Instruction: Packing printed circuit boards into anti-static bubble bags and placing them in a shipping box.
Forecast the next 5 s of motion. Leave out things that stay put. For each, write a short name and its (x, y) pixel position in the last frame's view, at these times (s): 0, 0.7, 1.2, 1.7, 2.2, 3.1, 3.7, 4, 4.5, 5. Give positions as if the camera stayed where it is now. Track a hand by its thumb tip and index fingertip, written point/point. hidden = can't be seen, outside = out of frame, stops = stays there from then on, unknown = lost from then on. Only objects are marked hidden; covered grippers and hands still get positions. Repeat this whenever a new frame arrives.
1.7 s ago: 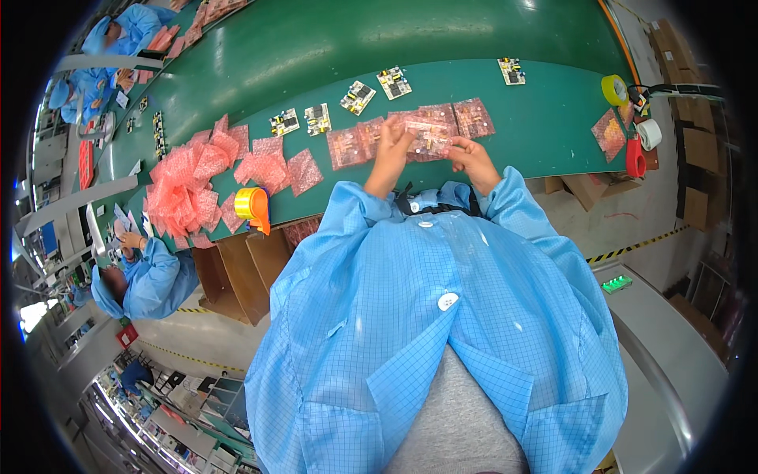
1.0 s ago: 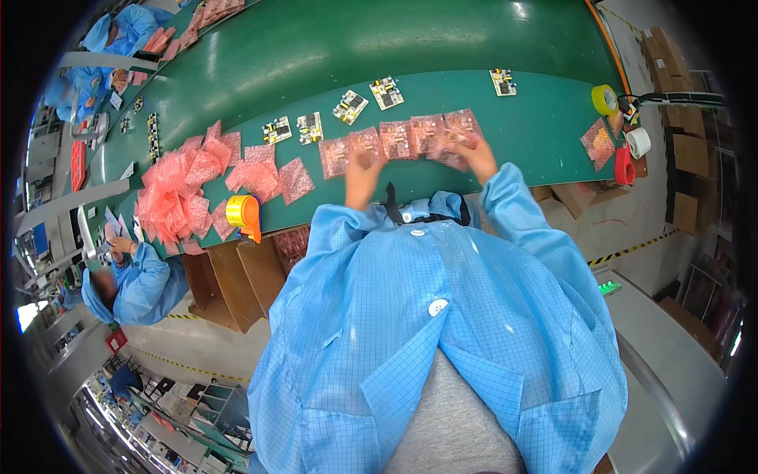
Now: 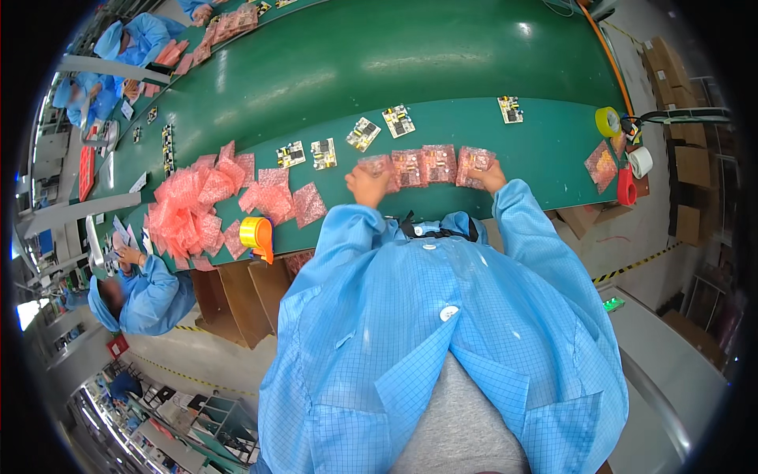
bunch of circuit boards in pink bubble bags: (426, 167) (416, 171) (412, 169) (425, 174) (432, 192) (521, 362) (467, 360) (365, 361) (333, 333) (334, 330)
left hand: (389, 174)/(360, 170) (386, 184)/(356, 179) (398, 183)/(390, 165) (416, 186)/(406, 162) (427, 210)/(426, 177) (505, 385)/(515, 344) (456, 378)/(430, 338) (368, 375)/(354, 359) (331, 337)/(323, 333) (333, 329)/(317, 327)
right hand: (465, 174)/(469, 159) (445, 172)/(450, 152) (424, 165)/(423, 153) (441, 175)/(442, 157) (452, 211)/(477, 166) (523, 364)/(539, 330) (479, 372)/(478, 327) (376, 360)/(376, 339) (344, 332)/(347, 323) (355, 334)/(352, 331)

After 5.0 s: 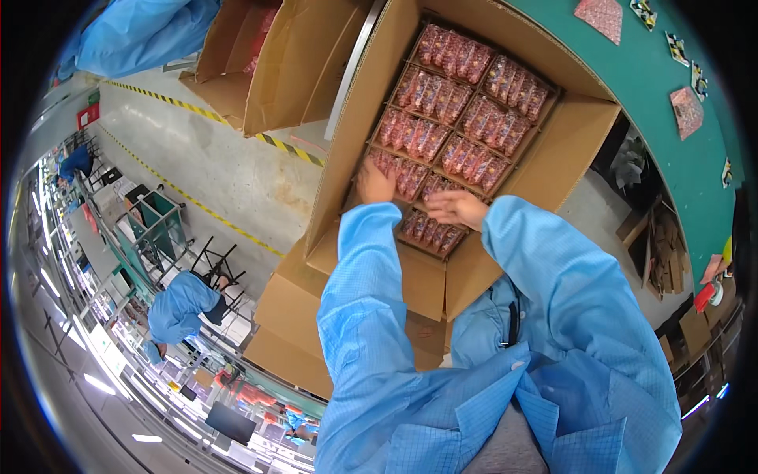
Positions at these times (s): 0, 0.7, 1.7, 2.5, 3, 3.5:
bunch of circuit boards in pink bubble bags: (397, 175) (439, 183) stops
right hand: (442, 204)/(432, 196) (598, 204)/(591, 213) (642, 214)/(637, 225) (649, 203)/(642, 206) (704, 185)/(703, 186) (717, 169)/(722, 180)

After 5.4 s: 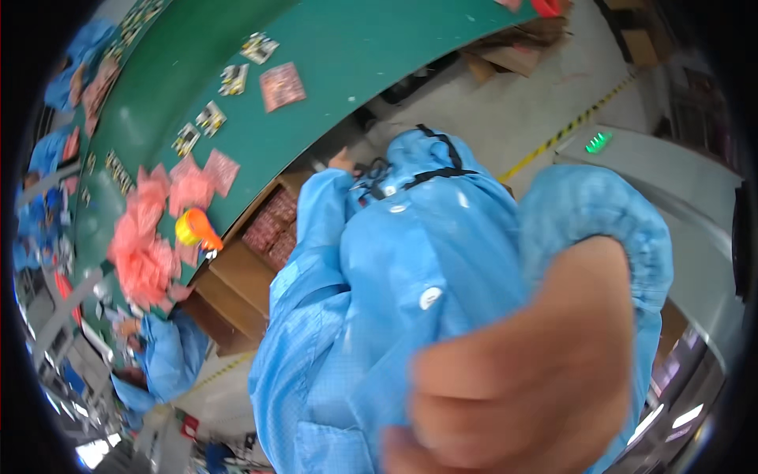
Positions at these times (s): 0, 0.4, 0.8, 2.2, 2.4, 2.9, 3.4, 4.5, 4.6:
white circuit board with black and yellow parts: outside outside outside (378, 36) (387, 44) (371, 33) (362, 40) (356, 24) (355, 24)
pink anti-static bubble bag: (220, 172) (220, 172) (220, 172) (338, 42) (328, 44) (331, 50) (330, 41) (330, 18) (329, 19)
left hand: (346, 163)/(345, 158) (330, 178)/(328, 179) (312, 180)/(308, 182) (348, 70)/(344, 58) (346, 63)/(340, 54) (352, 67)/(345, 66) (353, 66)/(348, 64) (349, 59)/(344, 53) (350, 59)/(345, 53)
right hand: (530, 433)/(508, 456) outside outside (375, 37)/(392, 30) (394, 47)/(399, 46) (387, 46)/(384, 37) (376, 50)/(375, 46) (372, 43)/(378, 37) (371, 44)/(375, 37)

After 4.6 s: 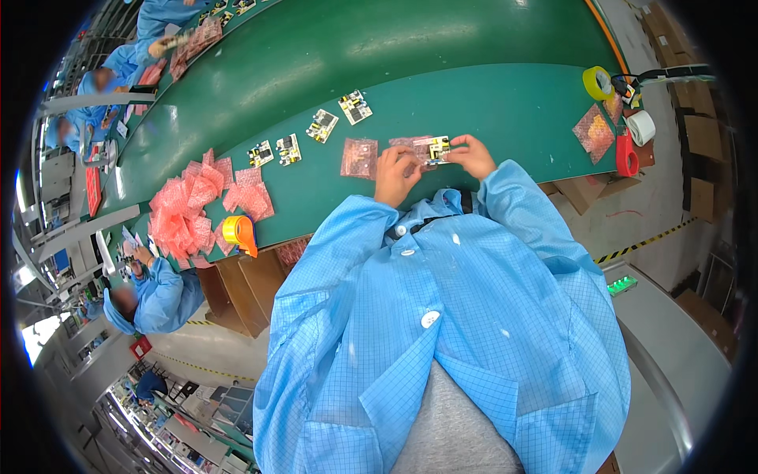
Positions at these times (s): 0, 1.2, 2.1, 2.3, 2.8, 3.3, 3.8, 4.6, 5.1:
white circuit board with black and yellow parts: (435, 150) (399, 168) (361, 125) stops
pink anti-static bubble bag: (412, 150) (395, 169) (361, 125) stops
white circuit board with black and yellow parts: (354, 108) (354, 108) (364, 104) (378, 105) (428, 169) (397, 147) (398, 184) stops
pink anti-static bubble bag: hidden (254, 197) (254, 197) (259, 195) (268, 193) (352, 170) (354, 183) (351, 185) (340, 192)
left hand: (419, 170)/(417, 164) (354, 153)/(396, 145) (298, 196)/(278, 196) (283, 197)/(268, 203) (283, 189)/(280, 193) (366, 163)/(363, 166) (371, 191)/(371, 176) (369, 197)/(373, 185) (367, 191)/(363, 183)
right hand: (444, 157)/(451, 147) (420, 168)/(416, 146) (362, 121)/(384, 96) (374, 125)/(393, 101) (423, 173)/(434, 165) (400, 145)/(402, 143) (410, 172)/(410, 174) (417, 192)/(422, 184) (414, 196)/(422, 184)

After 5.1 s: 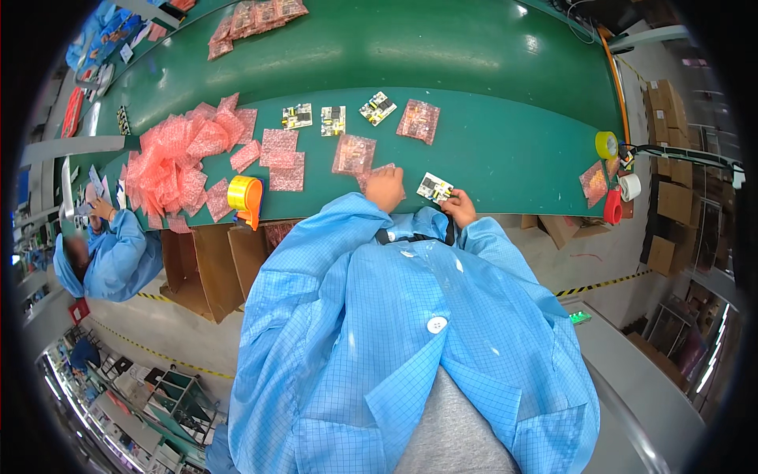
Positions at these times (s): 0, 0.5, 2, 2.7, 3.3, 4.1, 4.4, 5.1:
white circuit board with black and yellow parts: (435, 188) (426, 179) (425, 180) (420, 177) (409, 170) (398, 168) (400, 177) (393, 179)
pink anti-static bubble bag: (379, 179) (382, 181) (397, 174) (401, 169) (393, 162) (392, 164) (395, 173) (387, 177)
left hand: (402, 185)/(399, 177) (398, 184)/(396, 180) (407, 184)/(406, 179) (407, 176)/(404, 171) (406, 168)/(405, 164) (389, 166)/(397, 163) (398, 177)/(406, 174) (394, 177)/(401, 167)
right hand: (441, 202)/(447, 192) (434, 193)/(439, 180) (433, 183)/(435, 174) (425, 186)/(428, 176) (414, 181)/(419, 168) (420, 177)/(417, 165) (422, 184)/(416, 173) (415, 184)/(409, 170)

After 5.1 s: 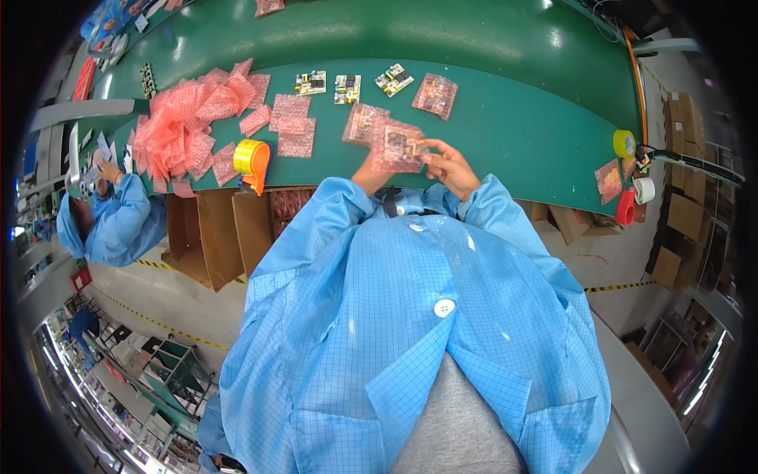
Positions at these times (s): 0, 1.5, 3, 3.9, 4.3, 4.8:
circuit board in pink bubble bag: (365, 124) (365, 124) (365, 124) (369, 118) (400, 113) (419, 133)
white circuit board with black and yellow parts: (435, 95) (435, 95) (435, 95) (428, 101) (421, 118) (430, 137)
pink anti-static bubble bag: (435, 95) (435, 95) (435, 95) (428, 101) (421, 118) (430, 137)
white circuit board with black and yellow parts: (404, 146) (412, 141) (421, 111) (431, 95) (429, 115) (441, 138)
pink anti-static bubble bag: (398, 146) (401, 138) (419, 110) (431, 95) (429, 115) (441, 138)
left hand: (406, 147)/(413, 138) (406, 134)/(415, 125) (401, 114)/(410, 118) (382, 132)/(356, 115) (411, 127)/(395, 105) (424, 151)/(419, 119)
right hand: (427, 156)/(422, 143) (438, 151)/(430, 139) (434, 111)/(433, 111) (419, 99)/(448, 96) (412, 125)/(437, 112) (426, 155)/(443, 134)

